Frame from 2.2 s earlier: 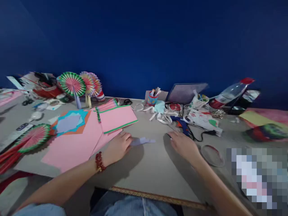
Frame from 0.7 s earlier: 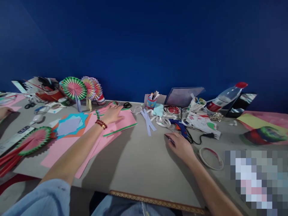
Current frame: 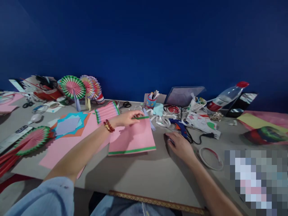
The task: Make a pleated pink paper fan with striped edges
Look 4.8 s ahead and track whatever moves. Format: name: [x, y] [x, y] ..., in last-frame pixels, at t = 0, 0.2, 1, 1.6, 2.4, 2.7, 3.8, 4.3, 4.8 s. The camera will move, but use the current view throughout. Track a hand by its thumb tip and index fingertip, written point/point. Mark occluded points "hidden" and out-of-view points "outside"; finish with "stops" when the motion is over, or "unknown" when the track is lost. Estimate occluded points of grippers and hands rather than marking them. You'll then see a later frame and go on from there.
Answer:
pink paper sheet with green edges: [132, 137] [139, 155] [142, 154] [142, 155] [141, 155] [141, 155] [142, 154] [142, 154] [144, 158]
left hand: [139, 122]/[145, 117] [150, 139]/[156, 135] [138, 147]/[140, 142] [125, 165]/[132, 150] [120, 163]/[125, 148] [120, 162]/[125, 148] [119, 158]/[125, 148] [119, 159]/[125, 147] [120, 161]/[125, 152]
right hand: [170, 140]/[165, 135] [170, 140]/[165, 136] [155, 153]/[153, 153] [154, 153]/[152, 151] [155, 153]/[152, 152] [155, 152]/[153, 152] [163, 145]/[159, 145] [164, 143]/[161, 142] [146, 126]/[149, 124]

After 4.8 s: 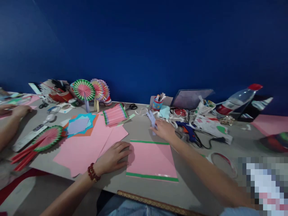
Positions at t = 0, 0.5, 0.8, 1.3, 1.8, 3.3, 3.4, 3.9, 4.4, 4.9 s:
lavender paper strip: [153, 121] [154, 120] [154, 119] [141, 148] [148, 155] [150, 155] [151, 155] [148, 149] [148, 149] [143, 145]
left hand: [128, 162]/[132, 153] [127, 162]/[132, 153] [127, 161]/[132, 152] [142, 155]/[145, 144] [141, 148]/[147, 141] [143, 157]/[145, 157] [144, 155]/[145, 155] [139, 146]/[141, 146] [136, 144]/[135, 145] [131, 140]/[130, 141]
right hand: [153, 128]/[156, 126] [157, 125]/[157, 125] [157, 120]/[158, 120] [147, 155]/[142, 156] [158, 157]/[154, 160] [157, 159]/[150, 155] [159, 157]/[152, 154] [160, 155]/[155, 152] [161, 153]/[156, 150] [157, 145]/[154, 145]

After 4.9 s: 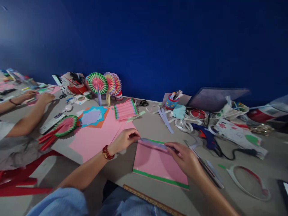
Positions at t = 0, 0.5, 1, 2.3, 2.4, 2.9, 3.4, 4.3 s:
left hand: [140, 138]/[139, 138] [140, 144]/[141, 144] [139, 161]/[143, 155] [138, 161]/[143, 147] stops
right hand: [169, 147]/[164, 146] [170, 153]/[166, 153] [169, 152]/[164, 151] [168, 148]/[165, 148] [168, 148]/[165, 148] [168, 148]/[165, 148] [168, 147]/[165, 146] [169, 147]/[164, 145]

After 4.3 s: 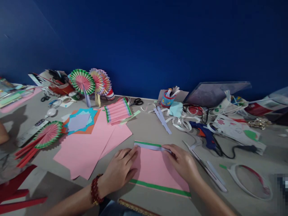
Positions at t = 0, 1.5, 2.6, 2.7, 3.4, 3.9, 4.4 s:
lavender paper strip: [153, 148] [153, 149] [151, 160] [152, 165] [143, 156] [150, 152] [147, 149]
left hand: [134, 167]/[140, 152] [134, 168]/[138, 154] [133, 166]/[136, 155] [133, 164]/[132, 151] [139, 158]/[140, 159] [134, 159]/[138, 154] [135, 159]/[137, 155]
right hand: [168, 151]/[162, 148] [167, 152]/[163, 151] [166, 163]/[159, 165] [167, 167]/[158, 168] [147, 158]/[145, 161] [149, 149]/[149, 152] [144, 144]/[148, 149]

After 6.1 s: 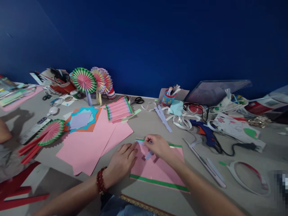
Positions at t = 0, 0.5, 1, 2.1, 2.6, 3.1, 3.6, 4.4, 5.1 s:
lavender paper strip: [147, 146] [148, 146] [153, 145] [156, 145] stops
left hand: [135, 155]/[138, 151] [135, 156]/[138, 151] [135, 155]/[138, 151] [135, 155]/[138, 151] [134, 155]/[138, 150] [135, 155]/[139, 150] [134, 155]/[137, 150] [144, 169]/[149, 146] [137, 160]/[140, 145]
right hand: [146, 142]/[148, 146] [147, 143]/[147, 144] [155, 145]/[153, 144] [171, 147]/[169, 145] [172, 147]/[169, 146] [171, 147]/[169, 146] [179, 155]/[169, 149] [179, 158]/[168, 149] [173, 136]/[171, 132]

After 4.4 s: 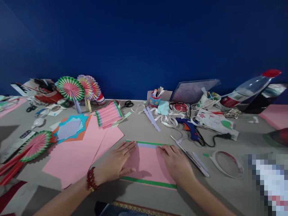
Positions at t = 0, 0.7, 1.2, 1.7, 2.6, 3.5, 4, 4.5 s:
lavender paper strip: [153, 119] [153, 119] [152, 119] [154, 123] [153, 122] [149, 153] [141, 181] [141, 181]
left hand: [134, 171]/[139, 147] [129, 163]/[130, 148] [123, 158]/[128, 153] [132, 156]/[136, 154] [137, 159]/[142, 158] [139, 153]/[145, 152] [135, 170]/[132, 170] [148, 179]/[144, 181]
right hand: [168, 156]/[158, 148] [161, 135]/[160, 131] [162, 128]/[162, 129] [165, 130]/[163, 132] [158, 127]/[159, 126] [154, 160]/[150, 154] [156, 173]/[150, 167] [152, 176]/[149, 174]

